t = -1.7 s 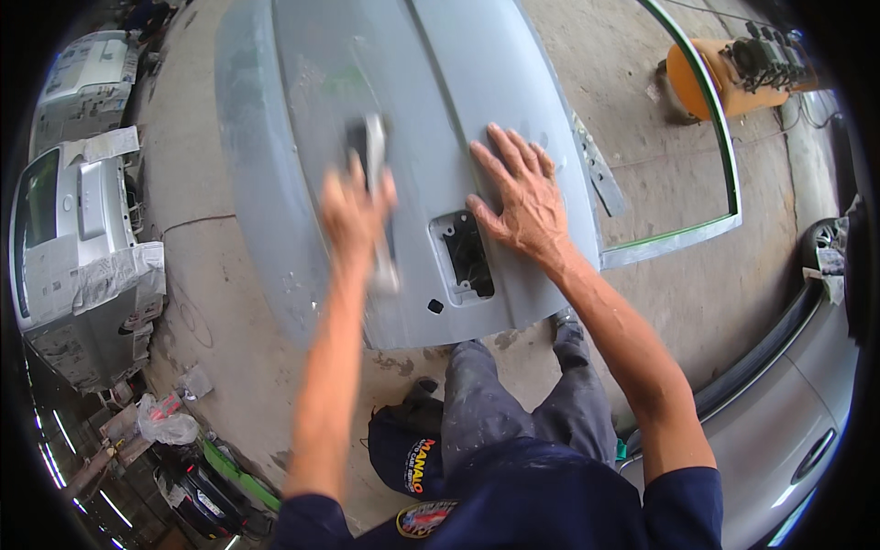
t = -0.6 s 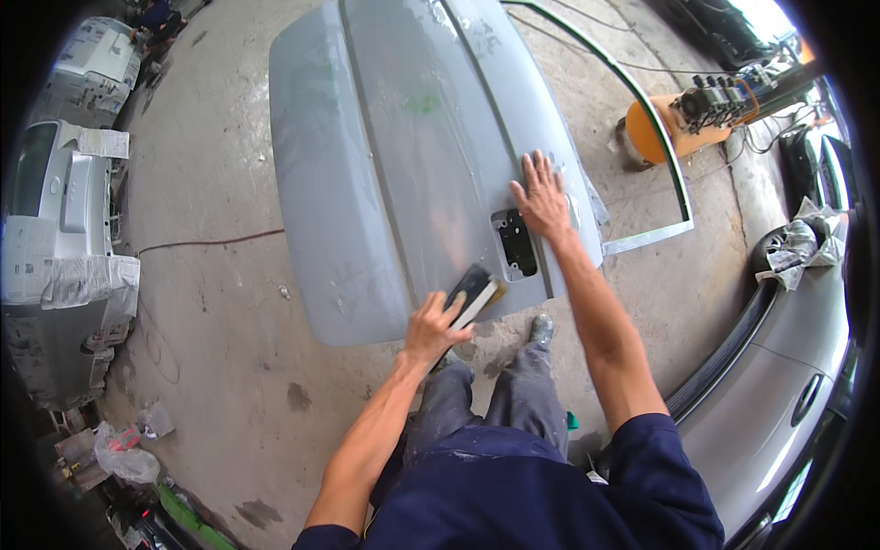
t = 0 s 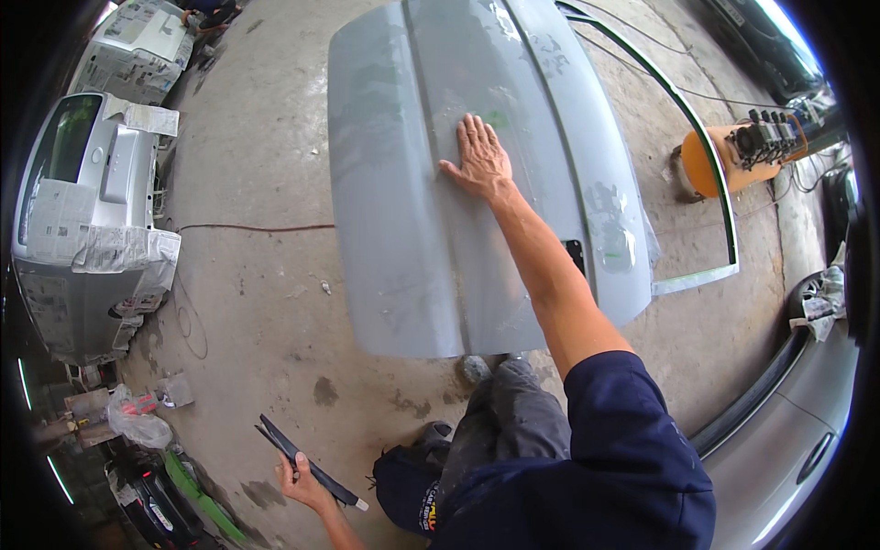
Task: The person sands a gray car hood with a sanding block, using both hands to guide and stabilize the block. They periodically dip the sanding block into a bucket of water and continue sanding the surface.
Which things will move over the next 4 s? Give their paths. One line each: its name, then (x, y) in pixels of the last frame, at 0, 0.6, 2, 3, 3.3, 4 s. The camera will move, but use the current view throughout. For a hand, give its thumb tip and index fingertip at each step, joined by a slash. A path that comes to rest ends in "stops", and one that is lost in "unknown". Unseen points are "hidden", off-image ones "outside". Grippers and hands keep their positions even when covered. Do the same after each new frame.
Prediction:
long sanding block with black sandpaper: (312, 465) (346, 322) (512, 265) (523, 240) (490, 318) (512, 259)
left hand: (298, 450)/(280, 445) (338, 307)/(320, 277) (430, 204)/(435, 178) unknown
right hand: (443, 162)/(464, 124) (467, 291)/(488, 243) (486, 263)/(500, 240) (498, 236)/(511, 218) (475, 298)/(488, 280) (482, 240)/(497, 213)

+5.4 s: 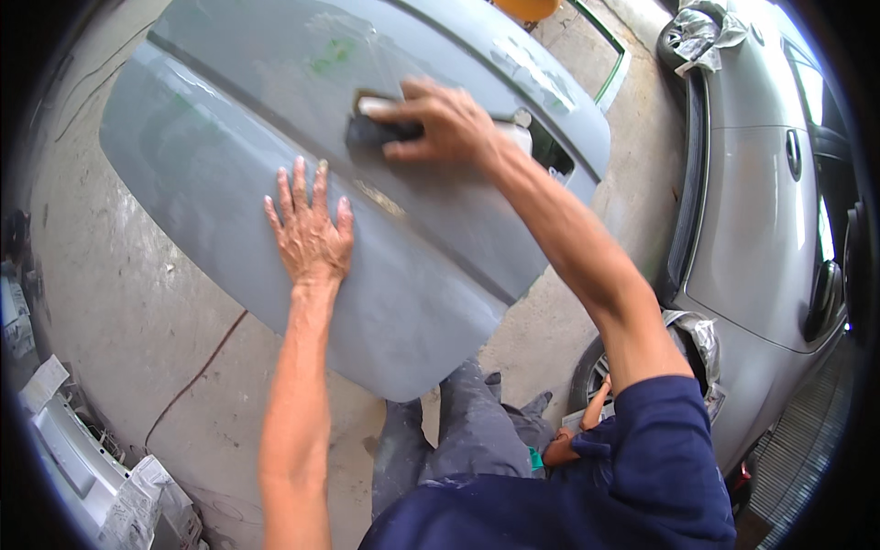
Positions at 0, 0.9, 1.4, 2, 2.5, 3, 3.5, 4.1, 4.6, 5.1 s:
long sanding block with black sandpaper: (440, 128) (472, 198) (501, 203) (445, 117) (450, 114) (465, 137) (477, 144) (418, 87) (433, 97) (436, 105)
right hand: (401, 159)/(385, 118) (427, 201)/(413, 159) (453, 207)/(437, 163) (412, 132)/(403, 87) (417, 131)/(413, 88) (436, 156)/(423, 110) (445, 159)/(432, 115) (384, 117)/(369, 78) (397, 118)/(388, 82) (401, 127)/(387, 83)

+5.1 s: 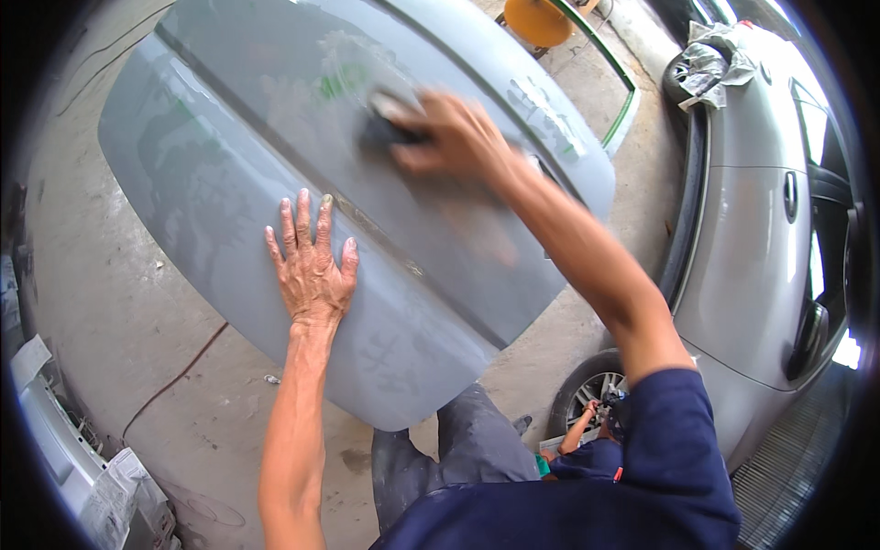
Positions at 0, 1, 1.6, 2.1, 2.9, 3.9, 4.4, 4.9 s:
long sanding block with black sandpaper: (448, 142) (469, 162) (443, 129) (461, 182) (435, 209) (394, 78) (398, 91) (537, 336)
left hand: (348, 239)/(328, 199) (350, 240)/(330, 199) (346, 242)/(326, 200) (347, 237)/(326, 196) (342, 236)/(325, 194) (340, 240)/(323, 199) (340, 244)/(323, 202) (330, 233)/(307, 196)
right hand: (410, 162)/(400, 114) (433, 163)/(432, 117) (417, 156)/(403, 115) (427, 188)/(417, 147) (396, 212)/(383, 164) (367, 114)/(378, 78) (366, 111)/(357, 67) (508, 361)/(491, 327)

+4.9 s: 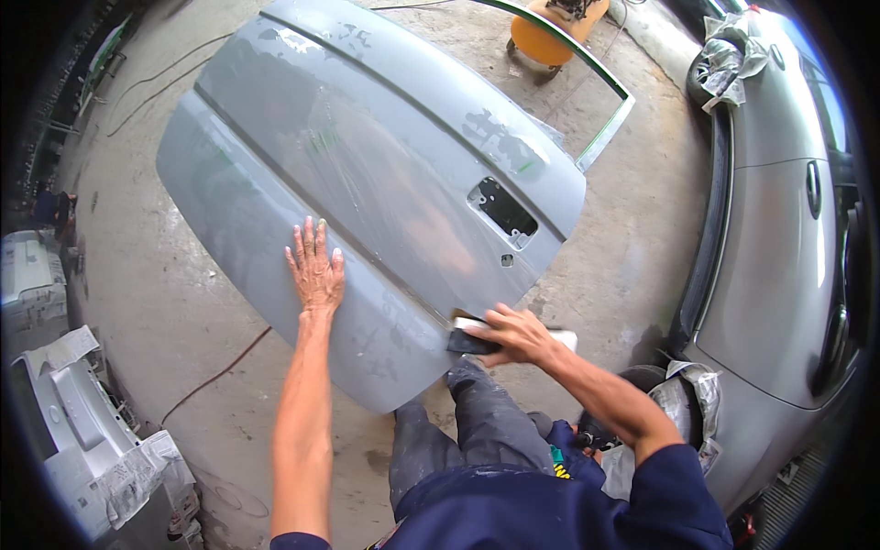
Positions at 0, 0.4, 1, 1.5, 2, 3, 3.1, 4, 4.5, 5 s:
long sanding block with black sandpaper: (512, 338) (544, 390) (555, 382) (562, 388) (566, 398) (471, 285) (469, 282) (465, 274) (466, 243) (457, 230)
left hand: (339, 248)/(321, 220) (407, 179)/(363, 162) (415, 168)/(365, 157) (538, 300)/(497, 274) (431, 179)/(390, 154) (393, 292)/(379, 256) (377, 279)/(363, 245) (360, 250)/(332, 226) (355, 250)/(329, 228) (350, 247)/(327, 225)
right hand: (485, 359)/(466, 327) (522, 395)/(530, 364) (535, 385)/(546, 355) (541, 388)/(553, 357) (546, 396)/(558, 367) (451, 294)/(455, 256) (441, 288)/(440, 253) (448, 293)/(428, 263) (447, 266)/(428, 236) (438, 248)/(411, 226)

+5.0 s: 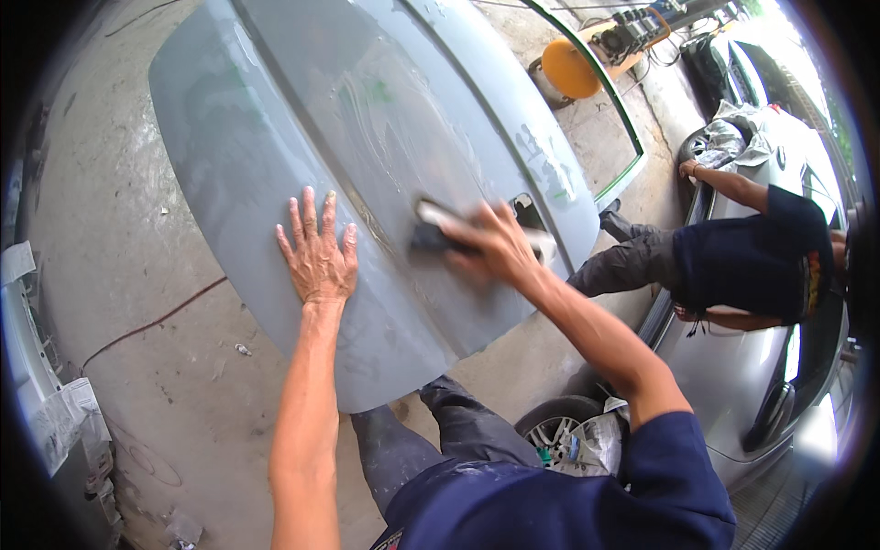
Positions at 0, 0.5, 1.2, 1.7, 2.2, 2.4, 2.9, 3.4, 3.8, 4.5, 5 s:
long sanding block with black sandpaper: (481, 239) (448, 203) (491, 271) (504, 265) (494, 241) (477, 208) (510, 277) (495, 276) (433, 177) (481, 303) (435, 234)
right hand: (451, 251)/(436, 222) (418, 204)/(422, 164) (463, 286)/(446, 254) (480, 274)/(475, 241) (475, 254)/(469, 215) (461, 230)/(452, 192) (484, 291)/(472, 259) (469, 291)/(453, 263) (414, 194)/(401, 166) (461, 316)/(444, 292) (413, 240)/(403, 202)

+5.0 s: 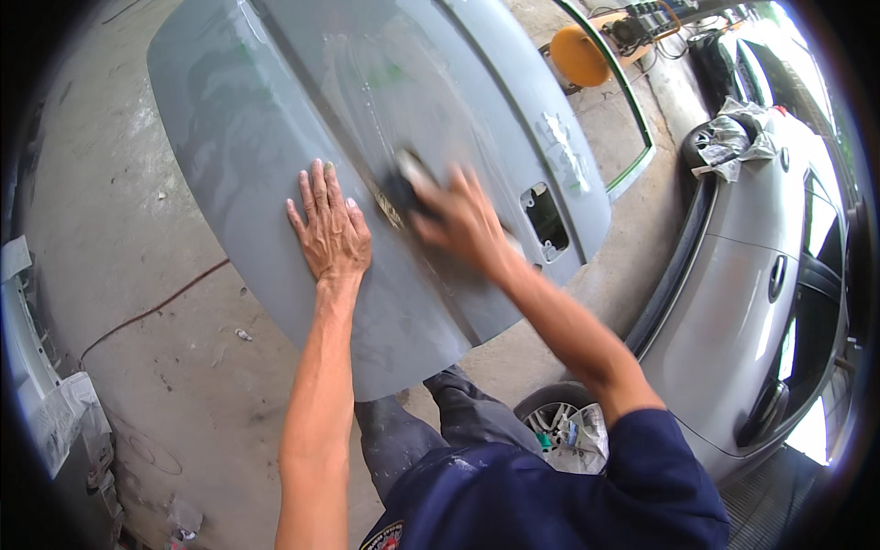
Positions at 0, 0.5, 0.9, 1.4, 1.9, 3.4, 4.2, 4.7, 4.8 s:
long sanding block with black sandpaper: (450, 216) (397, 65) (494, 319) (557, 391) (551, 425) (425, 335) (471, 267) (356, 111) (394, 141)
left hand: (348, 201)/(327, 165) (346, 201)/(325, 164) (338, 189)/(314, 155) (428, 165)/(385, 135) (430, 97)/(383, 71) (398, 318)/(383, 302) (488, 265)/(466, 242) (380, 105)/(352, 81) (413, 140)/(389, 110)
right hand: (427, 222)/(418, 183) (361, 72)/(361, 43) (468, 331)/(456, 305) (542, 399)/(554, 375) (540, 427)/(552, 409) (462, 395)/(467, 366) (509, 159)/(506, 124) stops

